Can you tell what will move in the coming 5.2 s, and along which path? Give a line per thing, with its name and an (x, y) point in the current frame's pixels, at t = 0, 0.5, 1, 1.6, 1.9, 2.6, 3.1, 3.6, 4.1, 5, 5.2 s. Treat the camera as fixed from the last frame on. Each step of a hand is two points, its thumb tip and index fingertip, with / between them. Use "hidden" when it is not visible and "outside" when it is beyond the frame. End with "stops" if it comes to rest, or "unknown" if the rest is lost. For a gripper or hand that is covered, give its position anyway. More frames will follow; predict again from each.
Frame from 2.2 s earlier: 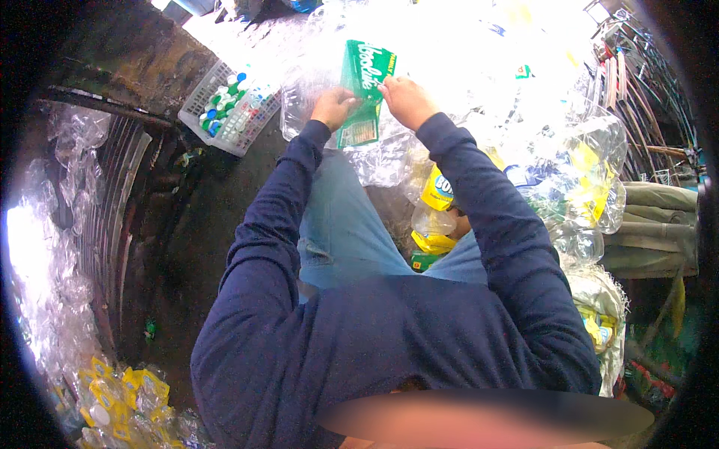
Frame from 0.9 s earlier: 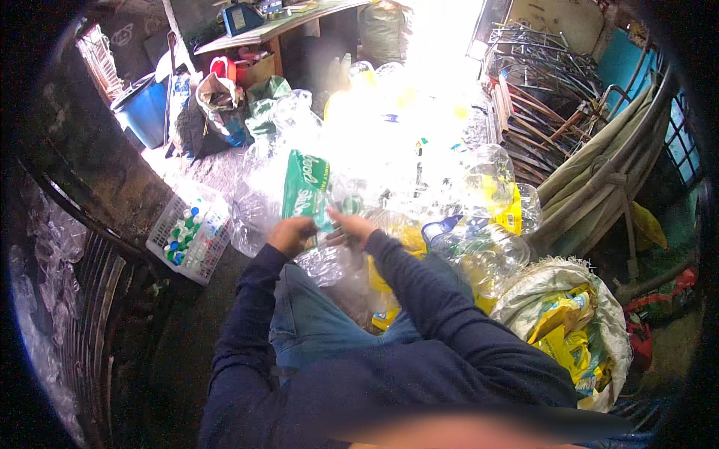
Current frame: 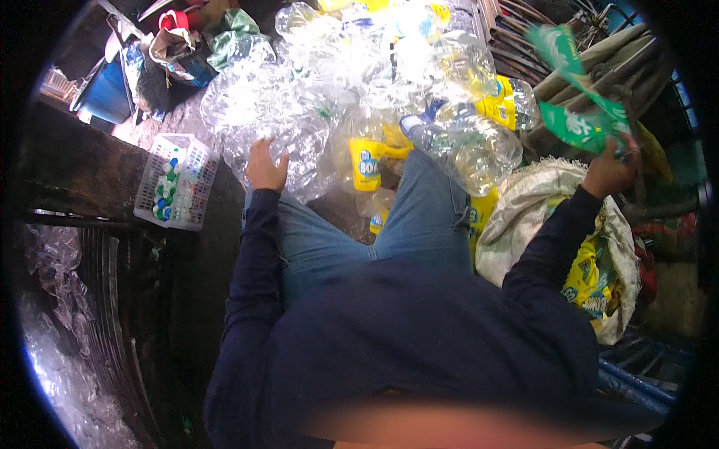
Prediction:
utility knife: hidden (505, 196) (392, 171) (376, 146) (381, 151) (506, 116) hidden hidden hidden (381, 174) (388, 120)
bunch of clear plastic bottles: (354, 95) (361, 111) (363, 121) (354, 127) (353, 125) (348, 114) (351, 111) (375, 113) (373, 105) (336, 108) (342, 117)
green Absolute label: (579, 107) (485, 209) hidden hidden hidden hidden hidden hidden hidden hidden hidden
yellow Bonus label: (374, 157) (378, 147) (355, 154) (353, 155) (348, 156) (472, 98) (503, 118) (479, 217) hidden hidden hidden
blue bottle label: (418, 121) (418, 121) (418, 121) (418, 121) (418, 121) (418, 121) (418, 121) (421, 115) (396, 113) (354, 111) (358, 106)
left hand: (287, 154)/(273, 138) (375, 161)/(349, 141) (329, 143)/(316, 139) (326, 142)/(318, 139) (314, 147)/(302, 148) (325, 158)/(308, 149) (389, 155)/(387, 128) (446, 176)/(485, 128) (354, 136)/(338, 79) (310, 154)/(266, 140) (319, 155)/(274, 141)
right hand: (603, 136)/(611, 134) (498, 197)/(500, 195) (379, 153)/(380, 159) (361, 152)/(369, 140) (364, 143)/(368, 146) (543, 87)/(572, 94) (563, 124)/(572, 122) (463, 237)/(466, 241) (452, 93)/(447, 77) (363, 142)/(363, 152) (366, 135)/(381, 130)

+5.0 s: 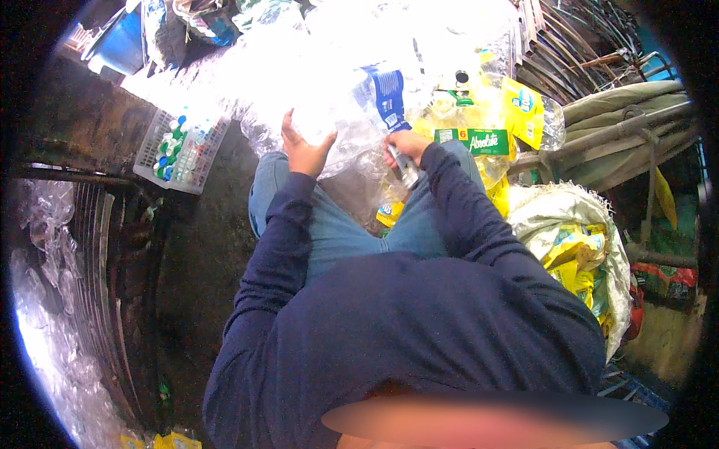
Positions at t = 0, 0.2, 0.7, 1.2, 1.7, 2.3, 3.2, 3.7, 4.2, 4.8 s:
utility knife: (402, 165) (418, 112) (414, 110) (513, 151) hidden hidden (468, 162) (468, 136) (449, 149) (517, 172)
bunch of clear plastic bottles: (371, 90) (375, 100) (374, 106) (378, 106) (396, 103) (385, 90) (374, 87) (375, 94) (375, 106) (370, 94)
blue bottle label: (388, 97) (391, 92) (389, 92) (449, 139) (480, 231) hidden hidden hidden hidden hidden
green Absolute label: (474, 141) (474, 141) (474, 141) (474, 141) (474, 141) (461, 115) (439, 102) (449, 106) (249, 74) (504, 183)
left hand: (335, 134)/(290, 111) (345, 136)/(298, 113) (337, 129)/(293, 114) (311, 118)/(305, 119) (387, 140)/(393, 120) (322, 100)/(344, 104) (438, 123)/(432, 98) (420, 135)/(409, 123) (257, 70)/(262, 65) (378, 125)/(360, 114)
right hand: (389, 129)/(387, 140) (394, 122)/(409, 120) (406, 113)/(412, 109) (481, 135)/(479, 139) (471, 247)/(474, 245) (468, 140)/(482, 134) (458, 137)/(460, 134) (464, 167)/(461, 148) (429, 118)/(433, 112) (503, 171)/(510, 170)

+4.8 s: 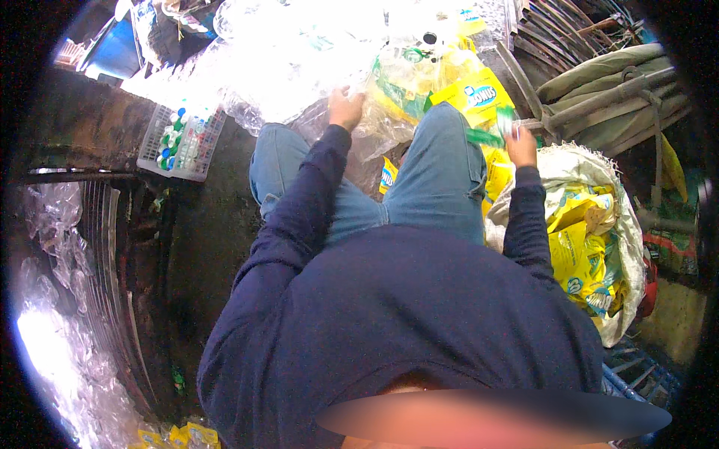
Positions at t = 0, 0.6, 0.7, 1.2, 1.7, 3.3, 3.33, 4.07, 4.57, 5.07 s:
utility knife: (516, 132) (505, 142) (479, 130) (462, 149) (441, 172) (382, 119) (388, 120) (366, 51) (361, 83) (357, 105)
bunch of clear plastic bottles: (354, 62) (359, 58) (361, 60) (354, 64) (377, 60) (355, 66) (356, 65) (275, 47) (303, 37) (303, 45)
green Absolute label: (399, 90) (409, 64) (409, 63) (378, 85) (393, 136) hidden hidden hidden hidden hidden
yellow Bonus label: (474, 99) (474, 99) (474, 99) (474, 99) (474, 99) (417, 78) (419, 77) (235, 105) (299, 63) (251, 70)
left hand: (367, 92)/(349, 84) (406, 76)/(399, 71) (403, 69)/(396, 69) (379, 91)/(370, 90) (428, 153)/(431, 129) (378, 68)/(384, 78) (385, 67)/(389, 74) (180, 135)/(181, 136) (259, 108)/(256, 115) (235, 126)/(232, 120)
right hand: (500, 131)/(508, 130) (484, 103)/(489, 93) (450, 92)/(456, 81) (374, 119)/(393, 96) (440, 112)/(421, 110) (376, 130)/(381, 109) (379, 132)/(383, 111) (361, 65)/(360, 38) (408, 107)/(407, 103) (354, 139)/(356, 142)

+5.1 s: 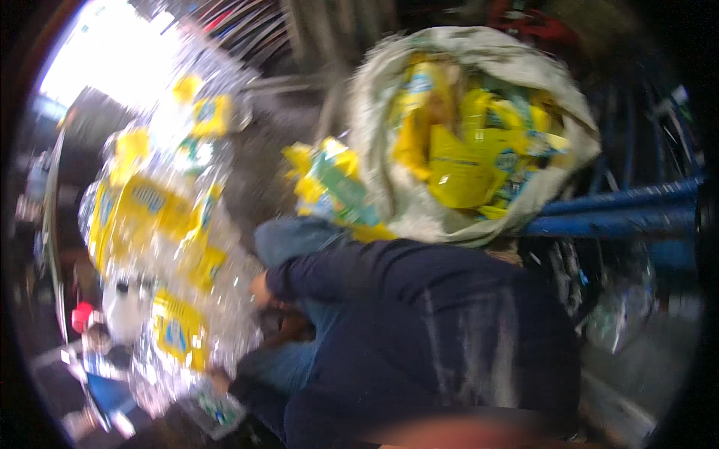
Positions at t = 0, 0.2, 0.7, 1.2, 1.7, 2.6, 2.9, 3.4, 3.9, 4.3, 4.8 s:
utility knife: (236, 286) (243, 285) (228, 280) (280, 283) (269, 275) (245, 258) (261, 262) (257, 269) (253, 275) (257, 259) (275, 199)
bunch of clear plastic bottles: (174, 286) (168, 282) (200, 314) (208, 301) (206, 288) (214, 294) (209, 307) (207, 301) (205, 303) (204, 294) (210, 305)
yellow Bonus label: (180, 331) (176, 331) (201, 305) (218, 277) (217, 272) (234, 271) (243, 291) (242, 264) (378, 98) (363, 169) hidden
yellow Bonus label: hidden hidden (216, 222) (216, 222) (216, 222) (216, 222) (216, 222) (216, 222) (216, 222) (216, 222) (227, 209)
left hand: (219, 365)/(213, 363) (226, 371)/(212, 361) (211, 339)/(214, 337) (214, 326)/(218, 322) (219, 319)/(222, 316) (227, 323)/(219, 319) (214, 332)/(214, 335) (238, 317)/(233, 316) (323, 252)/(306, 224) (241, 313)/(219, 294) (181, 390)/(164, 377)
right hand: (262, 304)/(268, 299) (256, 301)/(261, 292) (210, 294)/(215, 285) (266, 296)/(265, 284) (201, 248)/(201, 231) (212, 282)/(212, 248) (231, 274)/(237, 262) (241, 274)/(248, 261) (236, 289)/(240, 278) (235, 266)/(239, 268) (248, 182)/(268, 187)

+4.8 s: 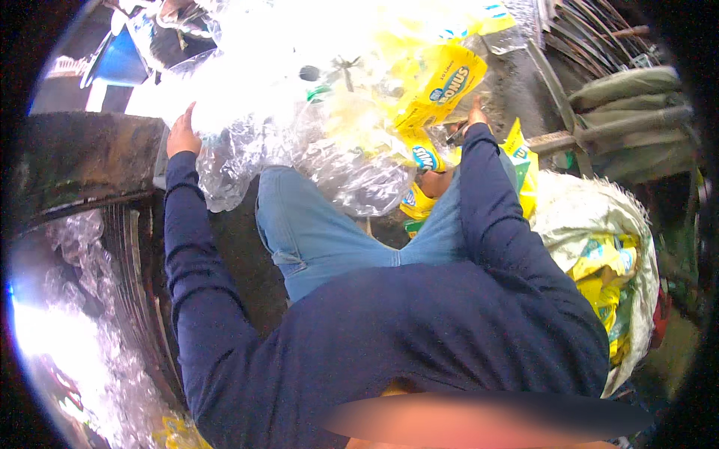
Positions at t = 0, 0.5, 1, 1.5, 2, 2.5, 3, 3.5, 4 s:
utility knife: (463, 126) (413, 111) (403, 104) (351, 72) (270, 65) (267, 26) (275, 23) (251, 55) (358, 122)
bunch of clear plastic bottles: (320, 107) (299, 113) (298, 103) (275, 116) (243, 164) (263, 149) (289, 128) (264, 159) (288, 139)
yellow Bonus label: (443, 85) (391, 51) (401, 38) (186, 103) (149, 260) (158, 214) (179, 240) (194, 226) (201, 264)
left hand: (195, 131)/(197, 104) (231, 192)/(210, 185) (251, 199)/(222, 190) (208, 215)/(186, 209) (198, 161)/(164, 166) (198, 117)/(172, 128) (279, 214)/(282, 214) (165, 180)/(132, 165) (215, 145)/(168, 121)
right hand: (470, 93)/(468, 112) (425, 67)/(410, 74) (410, 66)/(403, 66) (308, 75)/(306, 45) (256, 109)/(241, 78) (243, 57)/(253, 40) (244, 43)/(267, 15) (231, 73)/(242, 49) (317, 77)/(325, 77)

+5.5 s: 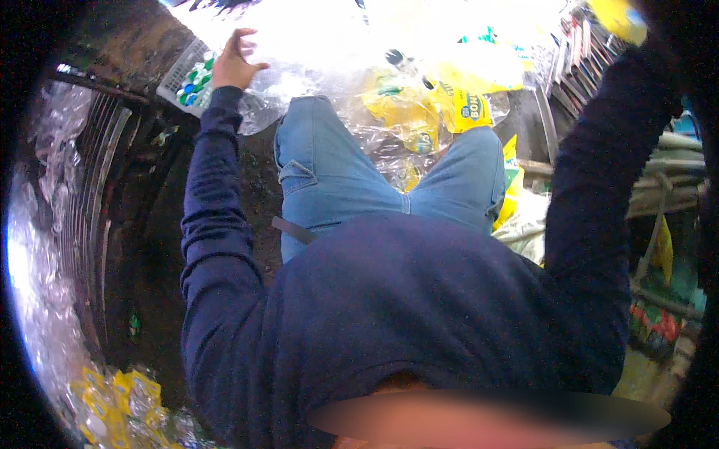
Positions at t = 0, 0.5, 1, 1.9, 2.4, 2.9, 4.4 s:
utility knife: hidden hidden hidden (413, 87) (431, 103) (424, 110) (410, 111)
bunch of clear plastic bottles: (371, 79) (358, 78) (353, 62) (379, 59) (378, 58) (383, 60) (366, 71)
yellow Bonus label: hidden (518, 170) (542, 146) stops
yellow Bonus label: hidden hidden hidden (363, 65) (360, 67) (360, 69) (412, 77)
left hand: (268, 59)/(253, 32) (221, 80)/(198, 63) (248, 100)/(217, 90) (379, 60)/(380, 28) (385, 45)/(391, 41) (402, 53)/(396, 42) (415, 7)/outside

